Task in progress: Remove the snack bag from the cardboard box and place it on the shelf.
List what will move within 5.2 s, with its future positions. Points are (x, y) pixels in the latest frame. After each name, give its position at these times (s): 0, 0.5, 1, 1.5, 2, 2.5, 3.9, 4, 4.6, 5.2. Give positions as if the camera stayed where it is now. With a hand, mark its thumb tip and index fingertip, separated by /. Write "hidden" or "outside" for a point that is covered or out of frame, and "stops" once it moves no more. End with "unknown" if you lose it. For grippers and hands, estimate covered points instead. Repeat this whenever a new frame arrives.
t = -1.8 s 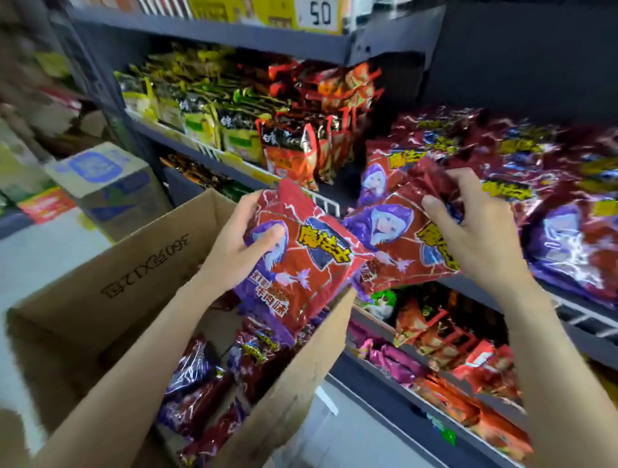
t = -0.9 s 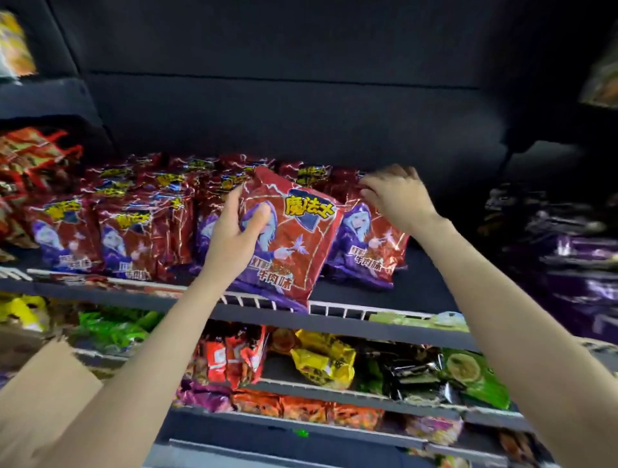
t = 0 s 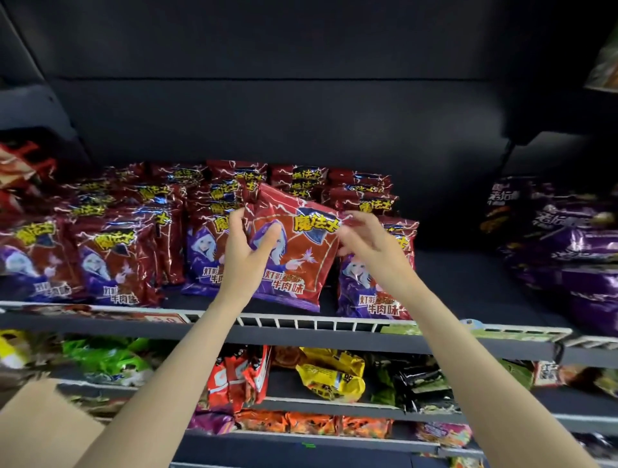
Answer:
red and purple snack bag: (293, 249) (358, 224) (332, 241) (297, 266) (296, 268) stops
red and purple snack bag: hidden (267, 242) (277, 266) hidden hidden hidden hidden hidden hidden hidden
red and purple snack bags: hidden hidden hidden hidden hidden hidden outside outside outside (123, 284)
left hand: (278, 225)/(257, 208) (258, 201)/(256, 180) (268, 203)/(276, 189) (288, 269)/(255, 223) (265, 266)/(237, 229) outside outside outside outside outside
right hand: (335, 234)/(343, 211) (384, 217)/(394, 205) (356, 229)/(371, 211) (318, 252)/(338, 231) (319, 259)/(328, 232) (28, 409)/(24, 409) outside outside outside (131, 282)/(148, 229)

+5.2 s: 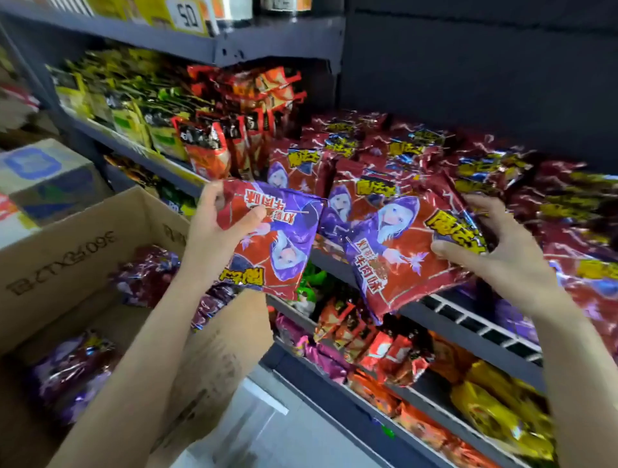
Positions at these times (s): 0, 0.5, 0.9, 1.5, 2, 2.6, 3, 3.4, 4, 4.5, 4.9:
red and purple snack bag: (268, 238) (405, 258) (420, 279) (435, 277) (430, 280) (390, 279) (422, 225) (575, 197) outside outside outside
red and purple snack bags: (410, 243) (557, 260) (476, 237) (464, 224) (460, 232) (452, 248) (472, 252) stops
left hand: (262, 210)/(246, 194) (418, 230)/(400, 199) (430, 255)/(422, 230) (449, 247)/(427, 229) (443, 251)/(421, 224) (401, 248)/(383, 229) (421, 188)/(397, 166) (520, 199)/(484, 152) outside outside outside
right hand: (431, 247)/(451, 196) (588, 259)/(616, 205) (478, 233)/(494, 178) (460, 232)/(465, 196) (459, 247)/(463, 189) (443, 265)/(441, 206) (511, 244)/(515, 220) outside outside outside outside

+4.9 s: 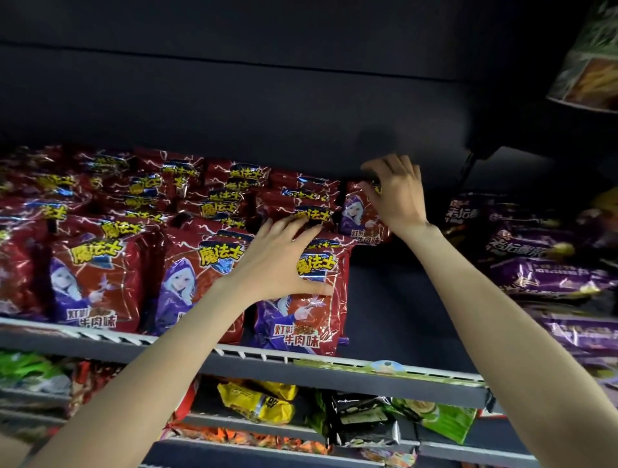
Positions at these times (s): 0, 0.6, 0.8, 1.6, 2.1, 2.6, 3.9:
left hand: (333, 288)/(322, 218) outside outside outside outside outside outside
right hand: (367, 182)/(369, 167) (34, 369)/(26, 366) outside outside outside outside outside

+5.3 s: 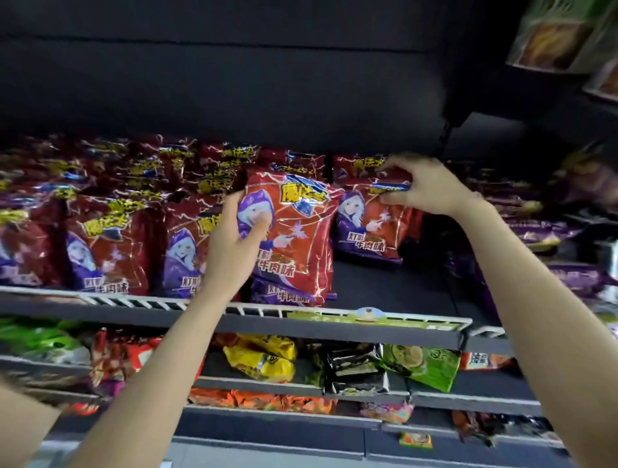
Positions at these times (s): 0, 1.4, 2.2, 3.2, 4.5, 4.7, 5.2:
red and purple snack bag: (288, 232) (379, 208) hidden hidden hidden hidden hidden
red and purple snack bags: (375, 220) (378, 175) hidden hidden hidden hidden hidden
left hand: (267, 213)/(256, 195) (375, 202)/(350, 166) outside outside outside outside outside
right hand: (383, 198)/(378, 168) (388, 205)/(416, 169) outside outside outside outside outside

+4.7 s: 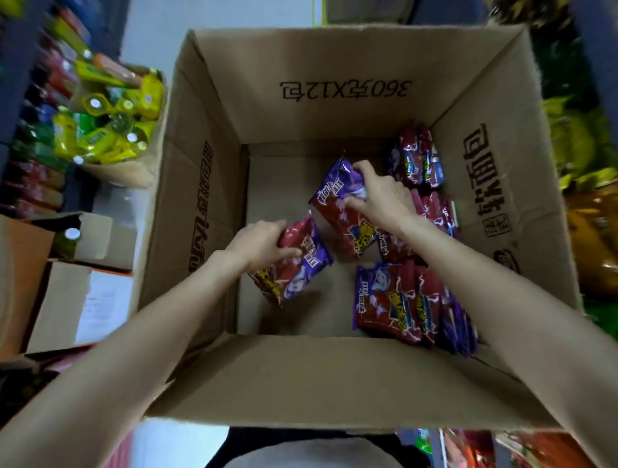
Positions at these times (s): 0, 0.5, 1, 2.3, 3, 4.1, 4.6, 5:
red and purple snack bag: (346, 206) (480, 235) outside hidden hidden hidden hidden hidden
red and purple snack bag: (292, 261) (303, 204) outside hidden hidden hidden hidden hidden
left hand: (302, 251)/(291, 229) (296, 176)/(300, 159) outside unknown
right hand: (343, 196)/(356, 163) (503, 261)/(548, 215) unknown

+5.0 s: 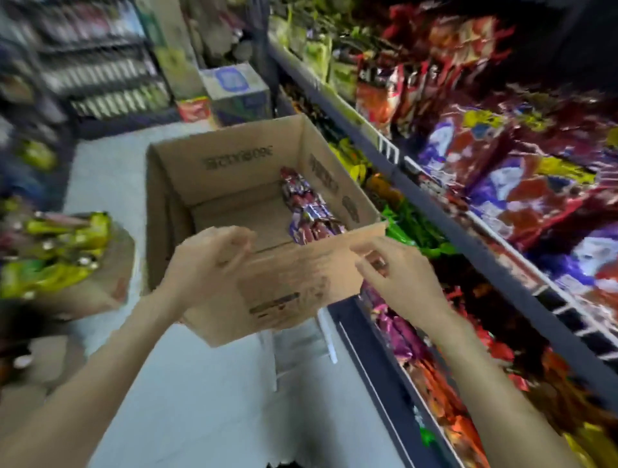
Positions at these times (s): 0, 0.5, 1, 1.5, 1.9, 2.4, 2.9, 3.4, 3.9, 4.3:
red and purple snack bags: (295, 185) (295, 185) (289, 182) (291, 199) (261, 207) (246, 204) (243, 167) (303, 140) (480, 304) outside
red and purple snack bags: (309, 212) (309, 212) (296, 217) (294, 223) (292, 223) (291, 222) (289, 169) (389, 169) outside outside
left hand: (245, 250)/(252, 239) (246, 208)/(249, 190) (273, 190)/(284, 174) (281, 194)/(287, 181) (258, 201)/(252, 185) (243, 192)/(233, 181) (234, 153)/(226, 140) (287, 116)/(282, 97) (513, 271)/(506, 235) outside
right hand: (358, 262)/(350, 253) (291, 194)/(298, 182) (294, 208)/(301, 190) (302, 215)/(302, 198) (293, 217)/(295, 199) (290, 220)/(289, 200) (294, 161)/(292, 138) (399, 147)/(405, 112) outside unknown

